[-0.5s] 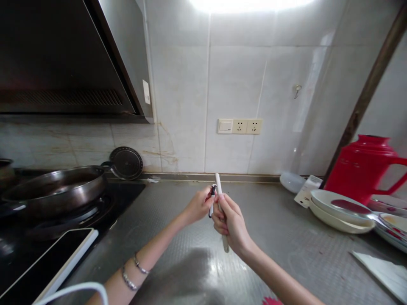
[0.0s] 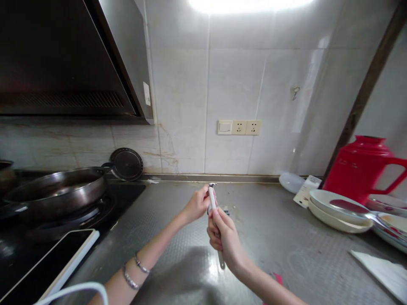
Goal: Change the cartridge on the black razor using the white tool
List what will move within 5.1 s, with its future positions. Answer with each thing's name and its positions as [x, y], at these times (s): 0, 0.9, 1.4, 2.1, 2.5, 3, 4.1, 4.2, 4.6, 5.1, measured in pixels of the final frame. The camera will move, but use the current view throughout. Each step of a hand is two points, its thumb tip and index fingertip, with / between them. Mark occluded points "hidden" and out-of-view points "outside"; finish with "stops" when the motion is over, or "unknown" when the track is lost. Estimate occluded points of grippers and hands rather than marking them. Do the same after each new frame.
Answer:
black and silver razor handle: [210, 200] [210, 201] [207, 202] [208, 200] [209, 200] [208, 199] [206, 205] [208, 206] stops
white toothbrush-like tool: [217, 224] [220, 212] [215, 219] [219, 222] [220, 220] [220, 220] [226, 182] [225, 186] stops
right hand: [215, 204]/[214, 215] [216, 201]/[217, 214] [213, 202]/[212, 213] [216, 204]/[215, 215] [218, 203]/[217, 214] [218, 205]/[217, 215] [218, 181]/[220, 186] [216, 185]/[218, 190] stops

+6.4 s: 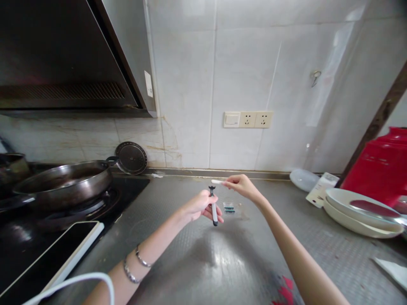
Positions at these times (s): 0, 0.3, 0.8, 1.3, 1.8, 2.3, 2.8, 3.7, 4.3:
black and silver razor handle: [214, 207] [212, 206] [214, 208] [213, 208] [215, 209] [214, 208] [213, 207] [216, 192] [208, 190]
white toothbrush-like tool: [232, 184] [232, 184] [231, 186] [235, 182] [231, 187] [235, 185] [236, 183] [240, 183] [244, 186]
left hand: [220, 197]/[216, 199] [218, 196]/[215, 198] [221, 198]/[217, 200] [220, 199]/[217, 201] [221, 201]/[218, 202] [221, 199]/[217, 200] [221, 199]/[217, 199] [217, 195]/[220, 197] [212, 185]/[211, 186]
right hand: [222, 183]/[226, 189] [222, 184]/[226, 190] [222, 186]/[225, 191] [222, 183]/[226, 189] [221, 186]/[226, 192] [225, 185]/[230, 191] [226, 182]/[228, 187] [230, 188]/[236, 197] [235, 188]/[239, 195]

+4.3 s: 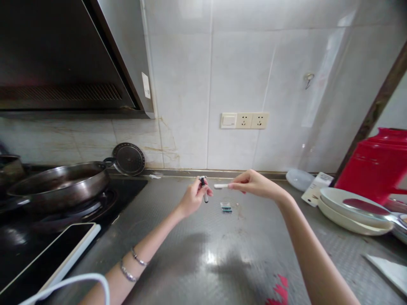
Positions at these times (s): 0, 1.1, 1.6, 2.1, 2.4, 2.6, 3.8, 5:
black and silver razor handle: [204, 191] [199, 186] [199, 187] [204, 194] [206, 199] [206, 200] [206, 199] [205, 193]
white toothbrush-like tool: [237, 186] [216, 226] stops
black and teal razor cartridge: [226, 208] [226, 208] [226, 208] [226, 208] [226, 208] [226, 208] [226, 207] [219, 191]
left hand: [209, 186]/[207, 187] [203, 178]/[200, 179] [204, 179]/[201, 180] [210, 188]/[207, 188] [213, 193]/[210, 193] [214, 193]/[210, 193] [213, 193]/[210, 193] [212, 189]/[210, 188]
right hand: [231, 188]/[235, 195] [219, 210]/[218, 211] [215, 213]/[215, 214] [230, 203]/[230, 206] [230, 204]/[228, 205] [228, 207]/[227, 208] [231, 207]/[228, 209] [224, 191]/[222, 194]

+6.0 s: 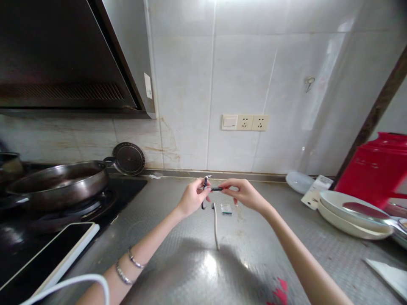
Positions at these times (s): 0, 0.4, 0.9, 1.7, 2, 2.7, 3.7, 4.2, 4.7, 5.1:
black and silver razor handle: [205, 192] [205, 188] [205, 191] [213, 198] [213, 197] [212, 198] [211, 196] [203, 194] [205, 195] [209, 203]
black and teal razor cartridge: [216, 189] [217, 186] [222, 175] [215, 181] [215, 181] [215, 181] [216, 181] [206, 174] [203, 174] [207, 187]
left hand: [212, 189]/[209, 187] [211, 186]/[210, 180] [214, 190]/[208, 186] [226, 204]/[213, 200] [224, 200]/[211, 199] [224, 200]/[211, 199] [223, 197]/[213, 197] [210, 182]/[210, 184] [209, 180]/[212, 184] [198, 179]/[200, 187]
right hand: [223, 191]/[218, 189] [224, 187]/[219, 185] [229, 177]/[225, 175] [223, 183]/[218, 181] [223, 184]/[218, 181] [222, 184]/[218, 182] [223, 185]/[218, 182] [225, 185]/[222, 189] [204, 198]/[208, 207] [210, 204]/[215, 215]

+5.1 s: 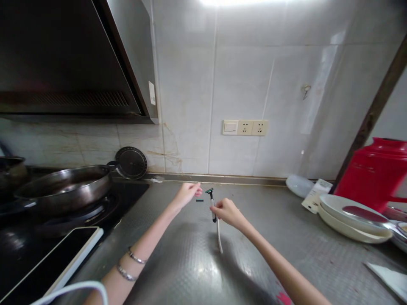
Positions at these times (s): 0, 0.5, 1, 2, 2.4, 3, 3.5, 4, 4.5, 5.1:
black and silver razor handle: [212, 207] [208, 221] [208, 222] [212, 226] stops
black and teal razor cartridge: [209, 191] [206, 208] stops
black and teal razor cartridge: [200, 201] [200, 201] [200, 201] [200, 201] [200, 201] [200, 200] [223, 208] [231, 214] stops
left hand: [201, 183]/[203, 191] [196, 180]/[199, 188] [196, 181]/[199, 189] [190, 198]/[191, 196] [196, 199]/[195, 198] [197, 200]/[198, 202] [219, 208]/[219, 209] [228, 217]/[228, 217] [215, 207]/[214, 200] [198, 198]/[201, 202]
right hand: [213, 208]/[218, 219] [208, 221]/[210, 221] [209, 223]/[210, 219] [248, 228]/[252, 235] [249, 229]/[252, 237] [248, 228]/[247, 234] [239, 213]/[235, 205] [236, 217]/[233, 215] [237, 212]/[236, 212] [234, 213]/[232, 212]

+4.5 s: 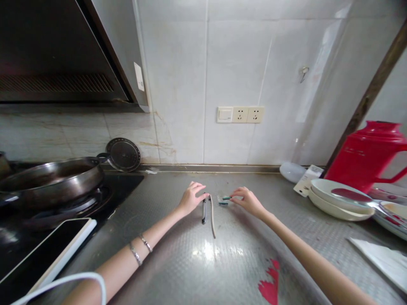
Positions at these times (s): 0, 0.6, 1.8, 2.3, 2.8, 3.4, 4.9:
black and silver razor handle: [204, 210] [204, 210] [204, 210] [204, 210] [200, 216] [208, 202] hidden
black and teal razor cartridge: [202, 196] [202, 196] [202, 196] [202, 196] [202, 196] [209, 184] [263, 198]
left hand: [208, 195]/[208, 188] [192, 187]/[195, 190] [192, 187]/[194, 196] [186, 181]/[188, 187] [180, 184]/[182, 194] [190, 201]/[185, 211] [216, 216]/[214, 218]
right hand: [231, 199]/[230, 199] [227, 200]/[226, 199] [229, 198]/[227, 198] [225, 200]/[227, 202] [204, 213]/[204, 213] [211, 200]/[213, 199] [250, 203]/[251, 213]

